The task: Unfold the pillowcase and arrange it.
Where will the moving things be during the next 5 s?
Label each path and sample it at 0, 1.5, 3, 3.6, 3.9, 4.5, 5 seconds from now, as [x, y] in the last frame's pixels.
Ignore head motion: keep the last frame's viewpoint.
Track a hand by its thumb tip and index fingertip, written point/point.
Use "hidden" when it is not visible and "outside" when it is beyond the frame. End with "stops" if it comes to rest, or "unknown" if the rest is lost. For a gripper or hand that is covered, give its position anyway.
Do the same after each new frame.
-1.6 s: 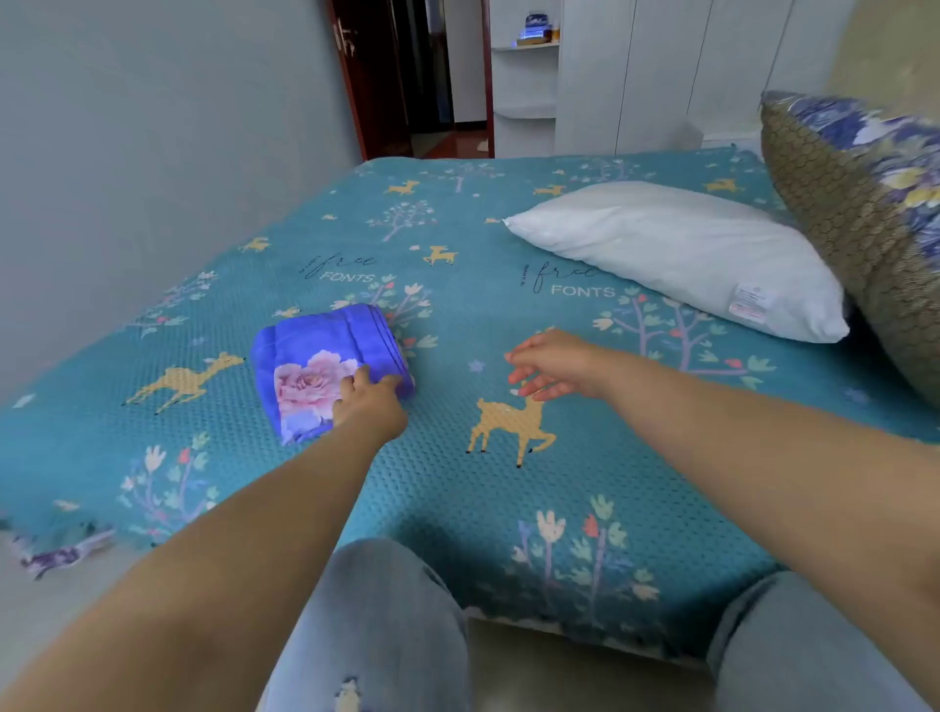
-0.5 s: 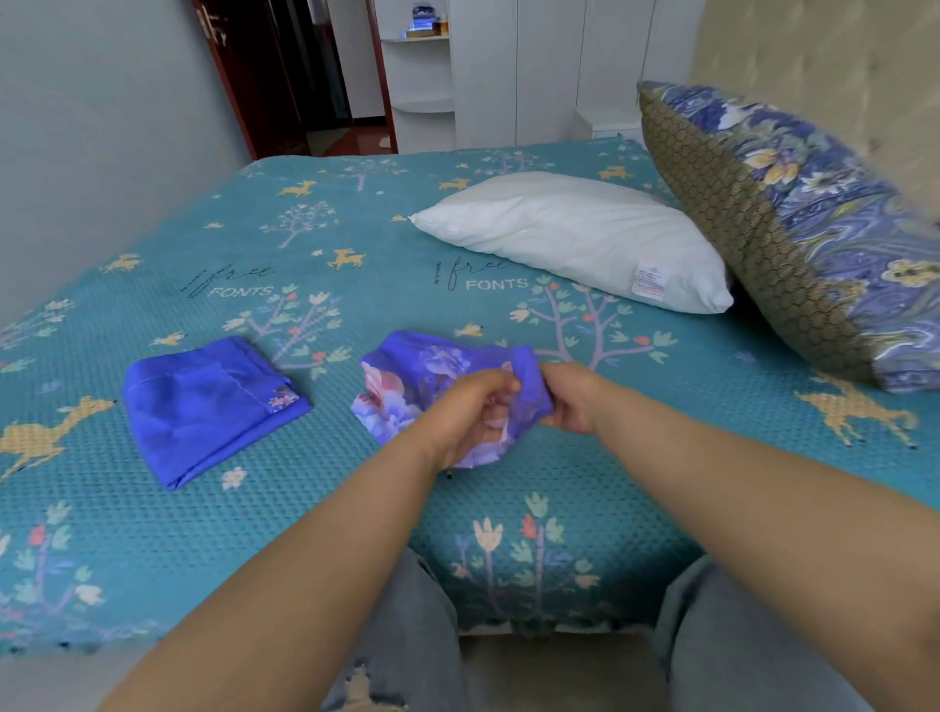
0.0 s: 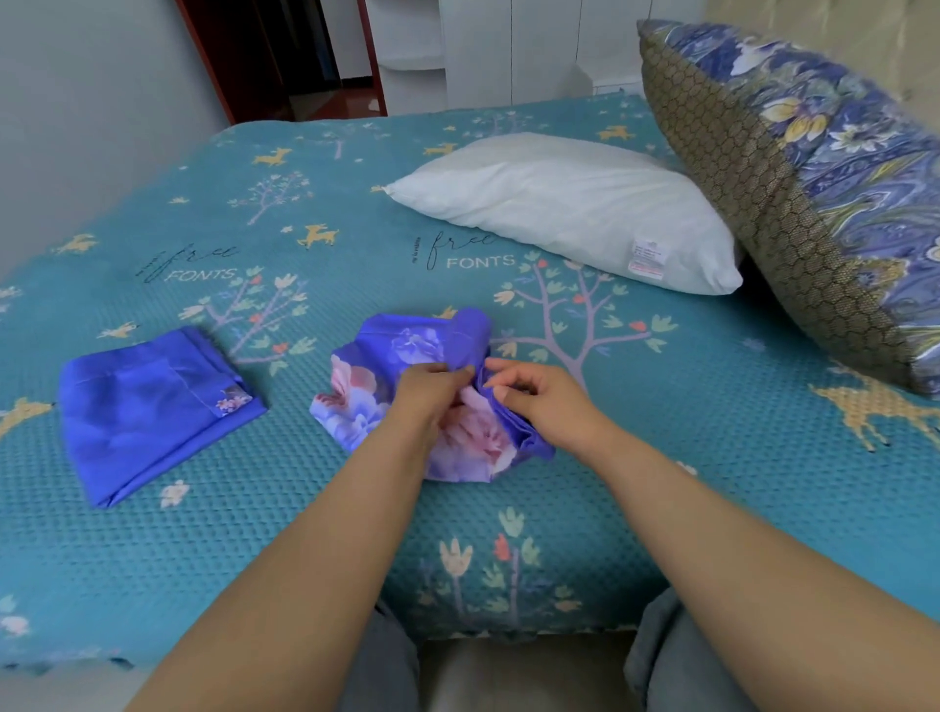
purple floral pillowcase: [433, 389] [467, 373] [495, 435] [477, 424] [471, 456] [406, 365] [381, 339]
left hand: [477, 365]/[467, 372] [366, 339]/[371, 339] [424, 393]/[391, 414] [367, 384]/[334, 381] [248, 352]/[251, 330] [169, 246]/[175, 249] [151, 336]/[125, 295]
right hand: [499, 391]/[485, 386] [603, 327]/[595, 317] [551, 423]/[576, 403] [609, 321]/[600, 314] [635, 366]/[633, 357] [657, 200]/[665, 186] [507, 434]/[494, 371]

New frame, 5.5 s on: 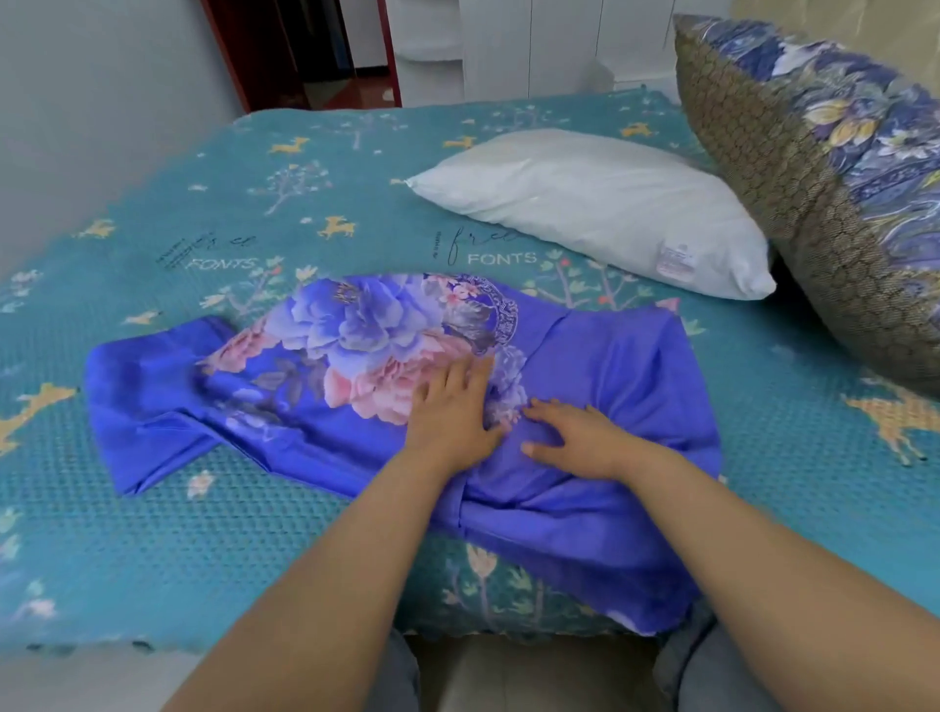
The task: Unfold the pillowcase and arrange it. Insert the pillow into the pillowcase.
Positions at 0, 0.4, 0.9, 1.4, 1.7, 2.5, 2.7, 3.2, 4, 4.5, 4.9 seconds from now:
purple floral pillowcase: [463, 404] [466, 396] [322, 367] stops
navy and gold paisley pillow: [830, 183] [830, 183] [830, 183] [930, 222] [921, 225] [753, 376] [711, 379] [705, 425] [763, 429] [732, 432] [741, 450]
left hand: [496, 416]/[481, 359] [347, 357]/[333, 350] [518, 334]/[514, 308] [640, 286]/[633, 282] [664, 175]/[534, 131] [512, 389]/[529, 291] [512, 388]/[521, 377] [512, 443]/[557, 419] [577, 418]/[577, 294] [556, 428]/[523, 382] [542, 412]/[536, 343]
right hand: [520, 444]/[520, 403] [521, 446]/[523, 396] [693, 248]/[749, 181] [849, 278]/[886, 229] [846, 382]/[849, 279] [544, 409]/[561, 311] [505, 281]/[537, 219] [538, 318]/[602, 313] [561, 370]/[582, 333] [547, 464]/[525, 326] [553, 456]/[541, 343]

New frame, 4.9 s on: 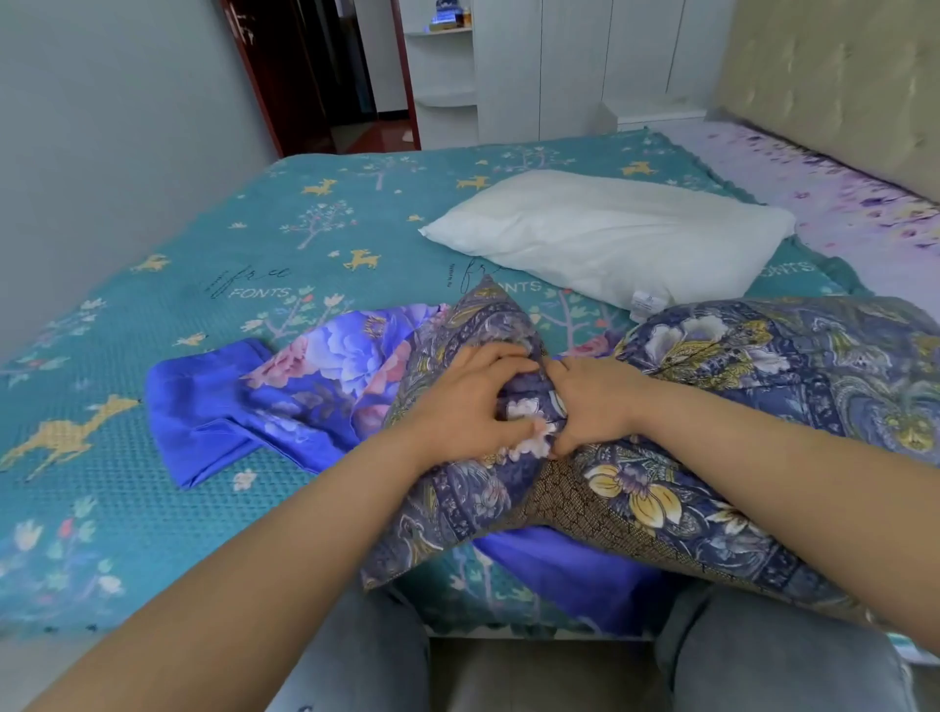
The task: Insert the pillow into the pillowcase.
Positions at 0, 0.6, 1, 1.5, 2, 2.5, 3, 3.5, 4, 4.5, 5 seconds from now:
purple floral pillowcase: [345, 382] [445, 464] [437, 459] [426, 457] [384, 488] [399, 467] [409, 464] [423, 460] [432, 362] [409, 461] [443, 482]
navy and gold paisley pillow: [690, 440] [720, 413] [725, 413] [733, 422] [728, 410] [742, 402] [754, 409] [753, 413] [746, 405] [733, 410] [759, 412]
left hand: [533, 414]/[530, 358] [453, 418]/[422, 389] [398, 378]/[393, 381] [407, 336]/[420, 346] [402, 325]/[397, 330] [529, 272]/[519, 276] [512, 255]/[511, 246] [490, 285]/[495, 265] [580, 316]/[573, 309] [410, 287]/[418, 277] [529, 304]/[529, 297]
right hand: [545, 454]/[536, 359] [606, 377]/[646, 304] [595, 382]/[629, 301] [552, 409]/[568, 343] [536, 455]/[513, 388] [535, 460]/[509, 400] [522, 459]/[489, 395] [524, 464]/[493, 367] [509, 483]/[496, 418] [512, 474]/[477, 351] [511, 445]/[500, 368]

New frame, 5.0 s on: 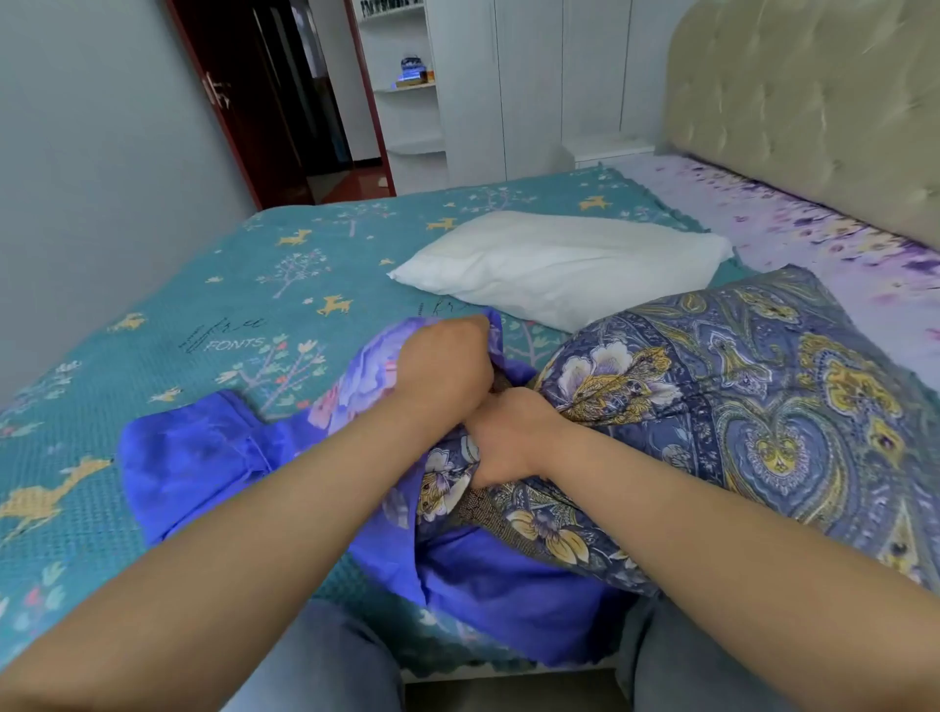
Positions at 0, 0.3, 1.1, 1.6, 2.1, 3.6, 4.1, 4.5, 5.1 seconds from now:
purple floral pillowcase: [394, 514] [383, 486] [379, 493] [382, 505] [370, 398] [398, 435] [277, 346] [252, 396] [313, 400]
navy and gold paisley pillow: [683, 426] [680, 425] [663, 430] [653, 432] [657, 434] [632, 454] [579, 412] [568, 430] [598, 439]
left hand: [469, 342]/[471, 336] [398, 356]/[412, 325] [379, 369]/[387, 345] [393, 388]/[404, 358] [422, 378]/[424, 369] [362, 336]/[368, 353] [219, 278]/[232, 289] unknown
right hand: [465, 474]/[452, 402] [468, 482]/[420, 375] [474, 478]/[435, 370] [471, 467]/[445, 369] [469, 464]/[454, 365] [478, 337]/[457, 293] [350, 278]/[358, 291] [384, 342]/[433, 307] [396, 373]/[453, 373]

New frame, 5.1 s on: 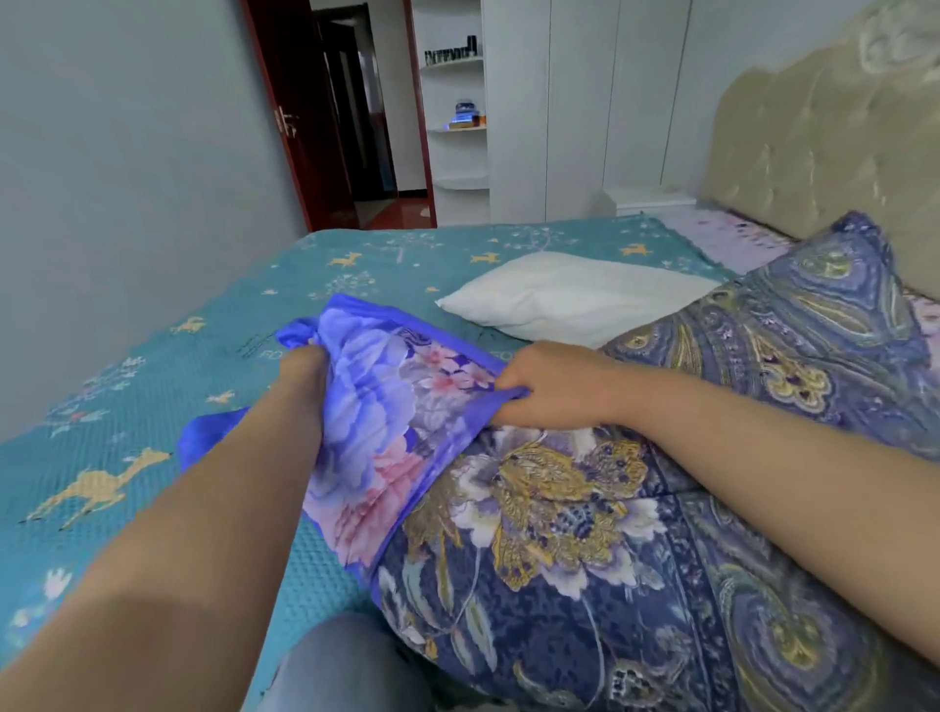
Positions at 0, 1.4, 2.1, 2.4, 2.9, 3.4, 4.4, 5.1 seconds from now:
purple floral pillowcase: [389, 418] [441, 403] [447, 416] [436, 422] [437, 426] [421, 438] [466, 427] [460, 456]
navy and gold paisley pillow: [661, 484] [659, 484] [664, 475] [661, 481] [657, 499] [641, 492] [696, 491] [681, 491]
left hand: [331, 347]/[343, 359] [401, 472]/[411, 470] [421, 486]/[426, 503] [418, 501]/[418, 500] [417, 496]/[408, 514] [445, 515]/[440, 533] [379, 408]/[388, 423] [364, 494]/[371, 489]
right hand: [478, 402]/[532, 407] [477, 558]/[452, 473] [477, 480]/[470, 432] [477, 489]/[471, 439] [435, 510]/[425, 522] [428, 450]/[389, 483] [509, 511]/[501, 524] [398, 483]/[389, 469]

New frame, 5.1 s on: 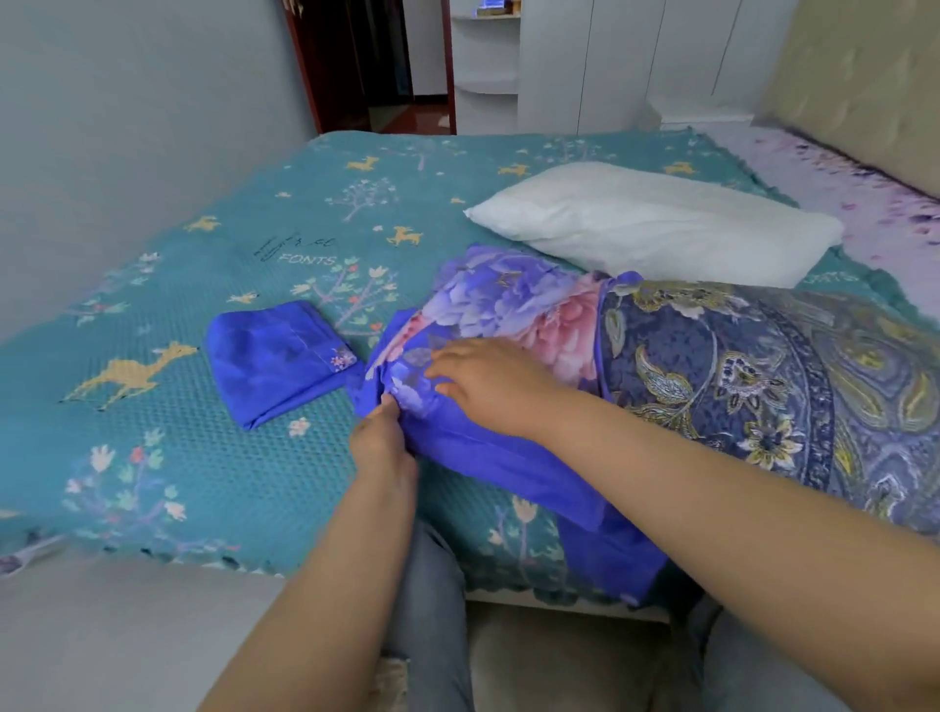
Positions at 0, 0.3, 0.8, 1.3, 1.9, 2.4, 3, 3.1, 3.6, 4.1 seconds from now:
purple floral pillowcase: [499, 360] [503, 366] [529, 327] [524, 334] [514, 349] [525, 342] [519, 346] stops
navy and gold paisley pillow: [734, 404] [710, 396] [710, 360] [695, 358] [679, 362] [701, 364] [687, 368] [687, 365] [677, 365] [677, 376]
left hand: [398, 394]/[404, 390] [422, 411]/[426, 422] [451, 352]/[430, 343] [418, 361]/[419, 364] [478, 410]/[478, 405] [465, 363]/[465, 390] [451, 378]/[455, 401] [430, 360]/[431, 371] [425, 350]/[429, 360] [420, 373]/[415, 361]
right hand: [440, 379]/[429, 366] [443, 395]/[439, 384] [461, 329]/[471, 337] [454, 360]/[461, 347] [468, 381]/[443, 358] [484, 351]/[494, 350] [485, 345]/[478, 337] [485, 338]/[480, 330] [456, 326]/[463, 326] [448, 363]/[453, 346]

